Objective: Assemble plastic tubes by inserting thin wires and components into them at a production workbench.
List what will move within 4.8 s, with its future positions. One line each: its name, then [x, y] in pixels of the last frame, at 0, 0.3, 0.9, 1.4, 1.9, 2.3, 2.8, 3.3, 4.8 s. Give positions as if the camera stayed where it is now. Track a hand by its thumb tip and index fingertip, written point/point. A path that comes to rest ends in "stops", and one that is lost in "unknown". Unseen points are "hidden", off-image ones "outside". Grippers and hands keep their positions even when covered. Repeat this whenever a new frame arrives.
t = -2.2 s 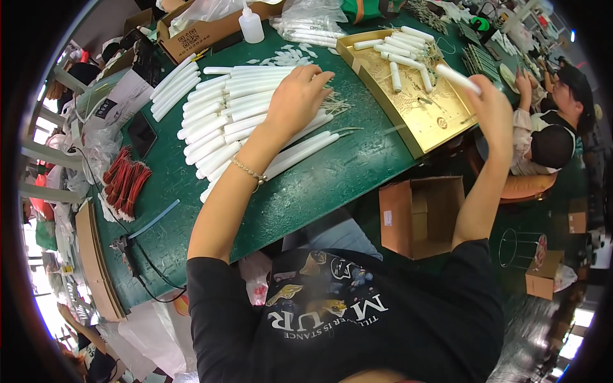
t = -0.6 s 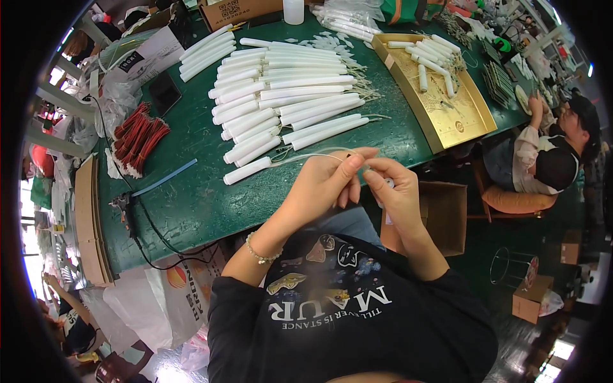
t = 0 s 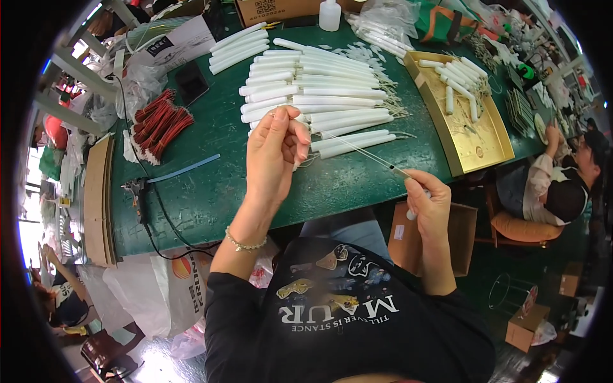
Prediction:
short white tube with wires: [415, 206] [412, 184] [427, 147] [428, 157] [413, 171] [405, 169] [407, 173] [404, 144] [390, 175]
long tapered white tube: [239, 59] [239, 59] [236, 58] [227, 122] [257, 145] [255, 148] [258, 149] [262, 155] [285, 179]
left hand: [278, 110]/[297, 114] [269, 67]/[285, 69] [221, 67]/[213, 62] [246, 121]/[239, 102] [274, 152]/[271, 130] [272, 153]/[269, 134] [275, 154]/[270, 136] [277, 161]/[273, 142] [319, 183]/[315, 161]
right hand: [409, 179]/[403, 171] [416, 143]/[407, 135] [445, 94]/[432, 86] [473, 90]/[452, 69] [464, 98]/[439, 78] [442, 100]/[420, 81] [453, 101]/[430, 84] [377, 129]/[366, 118] [363, 170]/[353, 162]

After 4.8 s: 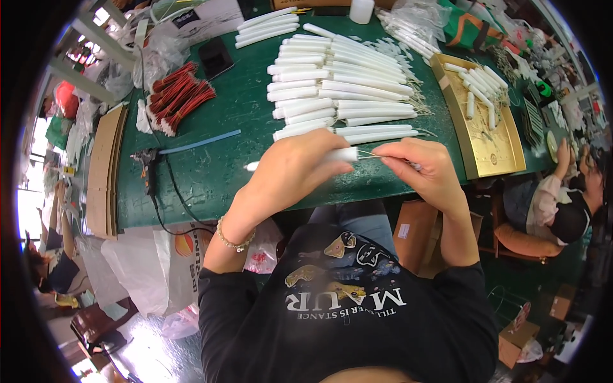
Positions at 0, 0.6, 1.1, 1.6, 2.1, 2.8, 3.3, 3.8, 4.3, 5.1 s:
short white tube with wires: [416, 167] [410, 164] [406, 162] [374, 103] [348, 64] hidden hidden hidden hidden hidden
long tapered white tube: [311, 159] [311, 165] [340, 97] hidden hidden hidden hidden hidden hidden hidden
short white tube with wires: hidden hidden hidden hidden hidden [500, 80] [541, 113] [461, 160] [430, 193] [417, 208]
left hand: [345, 167]/[344, 145] [360, 175]/[357, 157] [271, 75]/[295, 72] outside [420, 70]/[419, 67] [417, 87]/[421, 78] [443, 145]/[446, 139] [423, 99]/[435, 111] [424, 168]/[422, 167] [422, 174]/[422, 173]
right hand: [390, 159]/[381, 150] [379, 167]/[373, 148] [398, 115]/[391, 110] [375, 110]/[361, 101] [450, 122]/[440, 118] [490, 95]/[497, 94] [539, 112]/[542, 106] [456, 172]/[461, 149] [446, 175]/[426, 147] [431, 177]/[423, 160]

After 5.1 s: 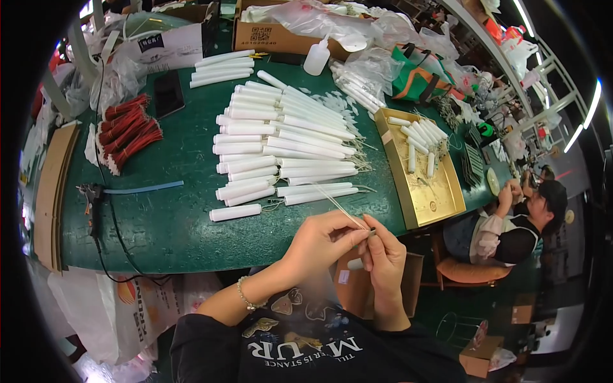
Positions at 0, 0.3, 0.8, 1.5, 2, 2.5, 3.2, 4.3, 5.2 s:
short white tube with wires: [358, 263] [365, 248] [367, 248] [368, 248] [364, 255] [376, 261] [371, 266] [374, 269] [369, 266]
left hand: [363, 232]/[362, 231] [358, 224]/[362, 226] [291, 199]/[301, 200] [290, 215]/[298, 219] [255, 198]/[273, 208] [267, 354]/[320, 302] unknown
right hand: [372, 233]/[363, 217] [364, 246]/[370, 218] [359, 245]/[358, 238] [368, 243]/[365, 237] [363, 255]/[361, 250] [380, 245]/[378, 243] [378, 255]/[375, 249] [376, 256]/[374, 256] [372, 252]/[370, 252]

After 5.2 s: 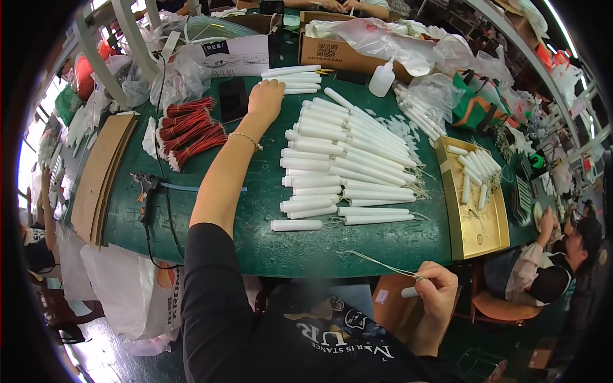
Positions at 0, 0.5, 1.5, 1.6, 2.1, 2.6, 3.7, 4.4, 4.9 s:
short white tube with wires: [413, 291] [421, 291] [412, 295] [414, 294] [411, 294] [410, 293] [375, 228] [451, 225] [457, 252]
long tapered white tube: [290, 91] [278, 100] hidden hidden hidden hidden [273, 181] [293, 157] [319, 168]
left hand: [280, 93]/[279, 90] [267, 103]/[267, 99] outside unknown
right hand: [419, 278]/[416, 278] [433, 270]/[431, 269] [441, 267]/[438, 266] [441, 267]/[438, 266] [435, 266]/[432, 264] [434, 265]/[431, 264] [337, 214]/[336, 206] [481, 181]/[477, 165] [490, 217]/[486, 205]

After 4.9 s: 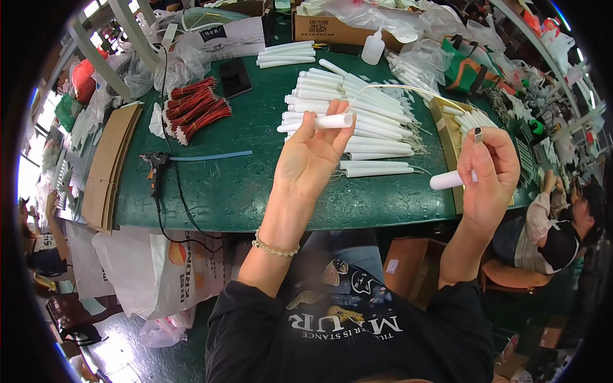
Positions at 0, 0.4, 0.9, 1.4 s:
long tapered white tube: [318, 124] [316, 124] [315, 124] [297, 121]
left hand: [304, 112]/[322, 103] [302, 113]/[318, 104] [298, 114]/[315, 105] [286, 114]/[299, 105]

